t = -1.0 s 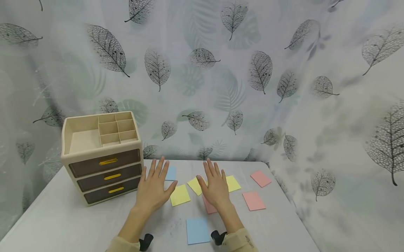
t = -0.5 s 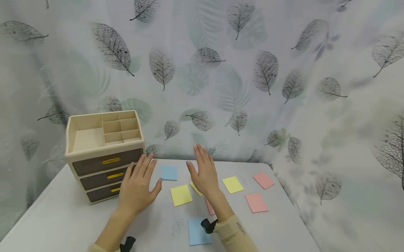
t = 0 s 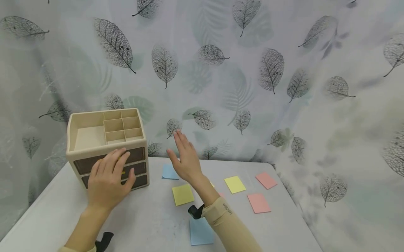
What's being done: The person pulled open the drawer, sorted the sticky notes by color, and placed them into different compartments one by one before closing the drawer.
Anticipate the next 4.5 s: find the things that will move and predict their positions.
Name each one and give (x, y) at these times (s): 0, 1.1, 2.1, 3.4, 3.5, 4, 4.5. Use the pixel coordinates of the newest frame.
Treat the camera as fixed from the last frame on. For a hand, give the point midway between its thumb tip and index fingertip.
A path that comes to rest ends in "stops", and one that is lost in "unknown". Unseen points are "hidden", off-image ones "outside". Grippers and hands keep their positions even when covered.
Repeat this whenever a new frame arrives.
translucent gray drawer with yellow handle: (134, 155) (113, 160) (113, 160) (112, 171) (112, 171) (115, 176) (113, 184)
left hand: (130, 160) (109, 161) (108, 161) (110, 180) (110, 181) (113, 189) (111, 199)
right hand: (172, 141) (139, 129) stops

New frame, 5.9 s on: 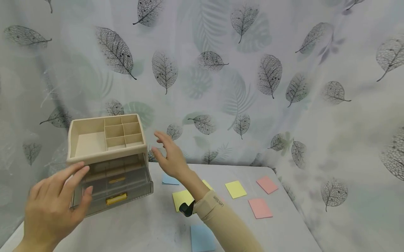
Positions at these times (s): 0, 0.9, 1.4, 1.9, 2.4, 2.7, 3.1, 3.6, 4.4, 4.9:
left hand: (89, 178) (77, 144) stops
right hand: (155, 140) (199, 188) (203, 216) (202, 229) (201, 234) (201, 233) (201, 234) (201, 232) stops

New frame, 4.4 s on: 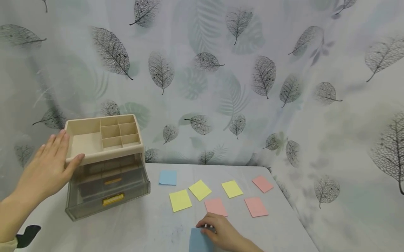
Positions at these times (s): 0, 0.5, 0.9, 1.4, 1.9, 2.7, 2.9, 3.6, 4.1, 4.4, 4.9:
blue sticky note pad: (201, 240) (199, 239) (194, 234) (184, 216) (181, 197) (162, 175) (151, 170) (116, 169) (103, 178) (98, 185) (93, 191)
right hand: (200, 230) (200, 229) (196, 223) (191, 207) (190, 190) (174, 168) (165, 164) (127, 159) (108, 167) (99, 173) (90, 182)

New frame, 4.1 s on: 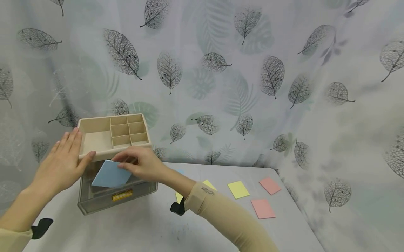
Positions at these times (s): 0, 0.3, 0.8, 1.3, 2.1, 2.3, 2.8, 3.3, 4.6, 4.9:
blue sticky note pad: (112, 174) (107, 181) (103, 187) stops
right hand: (117, 164) (109, 169) (101, 178) (103, 181) (104, 185) (105, 184) (102, 180) (109, 173) (162, 147) (170, 153)

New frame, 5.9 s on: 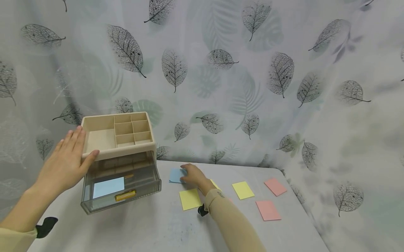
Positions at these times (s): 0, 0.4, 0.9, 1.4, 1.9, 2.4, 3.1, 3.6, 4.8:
blue sticky note pad: (177, 176) (177, 176) (178, 176) (177, 176) (178, 177) (176, 178) (177, 171) (176, 165) (159, 156)
right hand: (182, 172) (182, 174) (182, 174) (183, 171) (182, 170) (181, 170) (183, 164) (183, 158) (169, 149)

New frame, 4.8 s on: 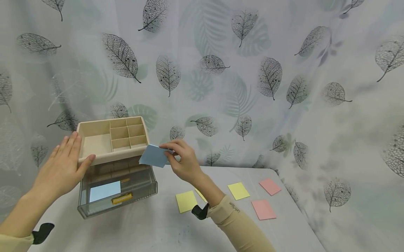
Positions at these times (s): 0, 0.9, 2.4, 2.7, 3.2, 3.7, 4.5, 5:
blue sticky note pad: (154, 156) (133, 173) (134, 181) stops
right hand: (164, 151) (140, 164) (137, 173) (137, 174) (137, 176) (137, 175) (136, 173) (134, 190)

